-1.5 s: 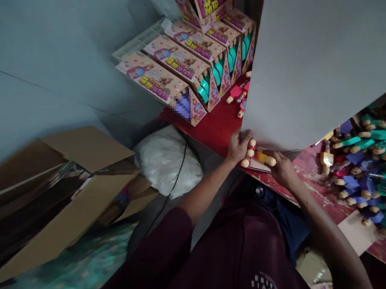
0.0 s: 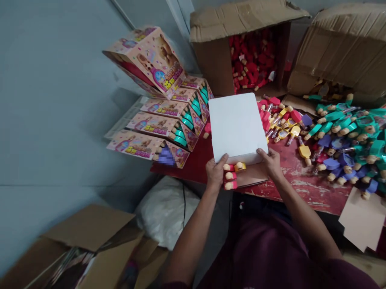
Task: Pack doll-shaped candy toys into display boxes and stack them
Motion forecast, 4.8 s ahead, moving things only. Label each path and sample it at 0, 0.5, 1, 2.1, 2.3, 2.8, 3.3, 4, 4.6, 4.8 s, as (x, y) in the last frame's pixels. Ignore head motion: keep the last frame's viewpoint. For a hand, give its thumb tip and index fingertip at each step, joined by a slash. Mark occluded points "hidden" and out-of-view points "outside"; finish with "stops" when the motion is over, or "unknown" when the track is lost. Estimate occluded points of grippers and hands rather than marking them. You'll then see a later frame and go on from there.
display box with white lid: (239, 140) (238, 134) (242, 141) (217, 127) (217, 127) (219, 121) (220, 119) (219, 117) (220, 120) (222, 120)
yellow doll candy toy: (305, 152) (305, 152) (305, 152) (296, 179) (281, 172) (249, 179) (247, 181) (238, 171) (240, 167) (240, 167)
left hand: (227, 154)/(227, 153) (236, 158)/(230, 153) (237, 159)/(230, 153) (279, 191)/(277, 173) (258, 195)/(249, 180) (224, 172)/(217, 159) (222, 174)/(214, 160) (222, 175)/(214, 161) (226, 173)/(216, 161) (226, 175)/(214, 162)
right hand: (258, 149)/(258, 152) (254, 155)/(256, 145) (255, 153)/(257, 143) (297, 192)/(296, 181) (271, 182)/(273, 173) (249, 180)/(238, 178) (246, 182)/(235, 180) (237, 173)/(234, 169) (288, 139)/(291, 138) (289, 142)/(293, 141)

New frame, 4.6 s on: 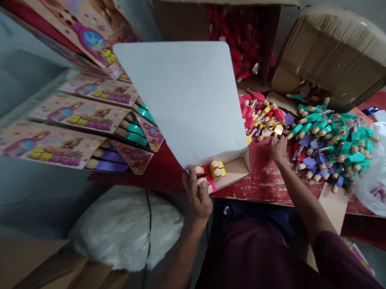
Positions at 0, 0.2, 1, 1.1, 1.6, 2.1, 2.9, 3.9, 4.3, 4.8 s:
display box with white lid: (196, 116) (199, 117) (201, 119) (201, 119) (195, 111) (195, 116) (210, 117) (228, 116) (228, 119) (226, 119)
yellow doll candy toy: (278, 130) (278, 134) (264, 190) (259, 187) (230, 198) (223, 188) (220, 187) (236, 182) stops
left hand: (204, 183)/(192, 167) (204, 185)/(188, 170) (256, 207)/(258, 198) (236, 208)/(238, 195) (204, 186)/(186, 170) (201, 188)/(186, 173) (201, 191)/(193, 173) (222, 181)/(211, 164) (217, 184)/(206, 167) (219, 176)/(207, 160)
right hand: (273, 139)/(276, 139) (274, 142)/(277, 141) (266, 195)/(264, 185) (258, 195)/(258, 187) (234, 200)/(222, 196) (225, 191)/(217, 187) (224, 194)/(222, 189) (297, 143)/(297, 135) (293, 137)/(289, 132) (282, 140)/(281, 136)

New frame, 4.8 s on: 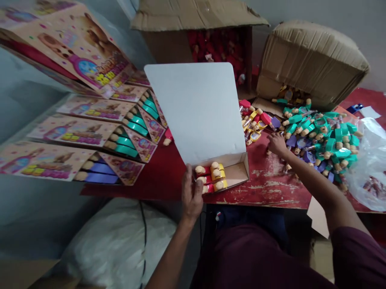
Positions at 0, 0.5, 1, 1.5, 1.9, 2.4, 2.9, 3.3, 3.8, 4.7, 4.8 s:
red doll candy toy: (265, 119) (259, 118) (247, 174) (231, 169) (227, 165) stops
red doll candy toy: hidden hidden hidden (181, 139) (181, 139) (166, 153) (182, 242) (245, 181) (232, 177) (227, 172) (227, 172)
teal doll candy toy: (278, 138) (272, 145) stops
left hand: (200, 180)/(189, 166) (199, 180)/(189, 166) (213, 177)/(190, 161) (211, 176)/(191, 161) (167, 163)/(164, 157) (160, 162)/(155, 154) unknown
right hand: (269, 141)/(268, 138) (263, 119)/(267, 117) (251, 177)/(247, 170) (237, 171)/(231, 169) (228, 171)/(232, 165) (240, 182)/(238, 175) (187, 253)/(172, 218) (242, 184)/(242, 176) (236, 178)/(232, 174) (244, 197)/(248, 190) (245, 199)/(248, 192)

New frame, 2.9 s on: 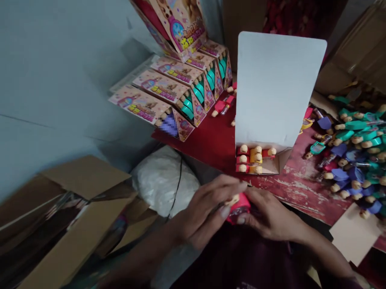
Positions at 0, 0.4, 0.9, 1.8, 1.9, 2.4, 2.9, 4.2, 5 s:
red doll candy toy: (238, 206) (281, 173) (267, 165) (268, 159) stops
red doll candy toy: (220, 106) (220, 106) (220, 106) (217, 103) (217, 103) (196, 182) (297, 183) (295, 159) (295, 159)
purple doll candy toy: hidden hidden hidden hidden hidden hidden hidden (299, 186) (272, 186)
right hand: (238, 216)/(233, 183) (278, 176)/(279, 167) (269, 167)/(267, 162) (274, 188)/(277, 183) (274, 189)/(276, 185) (242, 204)/(240, 189) (293, 187)/(297, 185) (297, 194)/(299, 182) (275, 190)/(265, 181)

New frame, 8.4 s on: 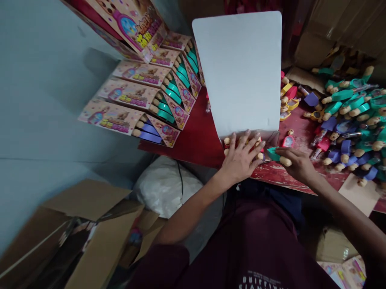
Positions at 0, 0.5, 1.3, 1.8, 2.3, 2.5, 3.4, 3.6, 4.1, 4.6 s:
teal doll candy toy: (276, 155) (270, 154) (272, 138) stops
teal doll candy toy: hidden hidden hidden (366, 103) (342, 167) (327, 172) (270, 153) (270, 146) stops
teal doll candy toy: hidden hidden hidden hidden hidden hidden hidden hidden (371, 107) (334, 172)
left hand: (262, 159)/(265, 141) (261, 160)/(264, 141) (262, 162)/(267, 141) (264, 160)/(268, 139) (306, 178)/(313, 158) (293, 179)/(301, 160) (261, 150)/(266, 136) (261, 150)/(266, 135) (265, 151)/(267, 133) (308, 178)/(311, 170)
right hand: (281, 158)/(274, 153) (276, 156)/(268, 151) (274, 140)/(272, 132) (346, 109)/(345, 104) (367, 169)/(361, 155) (329, 179)/(329, 164) (274, 153)/(269, 150) (272, 151)/(271, 142) (356, 113)/(353, 106) (351, 181)/(346, 160)

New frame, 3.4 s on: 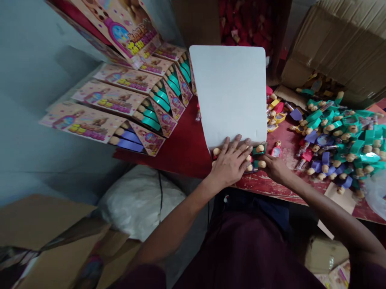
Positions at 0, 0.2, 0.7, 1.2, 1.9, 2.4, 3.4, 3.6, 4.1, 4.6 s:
teal doll candy toy: (259, 165) (259, 158) stops
teal doll candy toy: hidden hidden (342, 125) (314, 183) (265, 178) (263, 169) (261, 164) (263, 167) (261, 162) (261, 166)
left hand: (249, 162)/(255, 148) (250, 162)/(255, 148) (253, 163)/(256, 146) (293, 189)/(296, 181) (258, 164)/(264, 149) (257, 164)/(264, 150) (255, 165)/(265, 152) (257, 163)/(265, 152) (266, 154)/(263, 155) (142, 74)/(189, 89)
right hand: (262, 164)/(258, 161) (260, 162)/(259, 153) (331, 129)/(329, 123) (329, 192)/(324, 172) (270, 180)/(261, 176) (266, 170)/(261, 166) (262, 168)/(261, 165) (263, 170)/(267, 160) (257, 167)/(259, 163) (296, 133)/(292, 114)

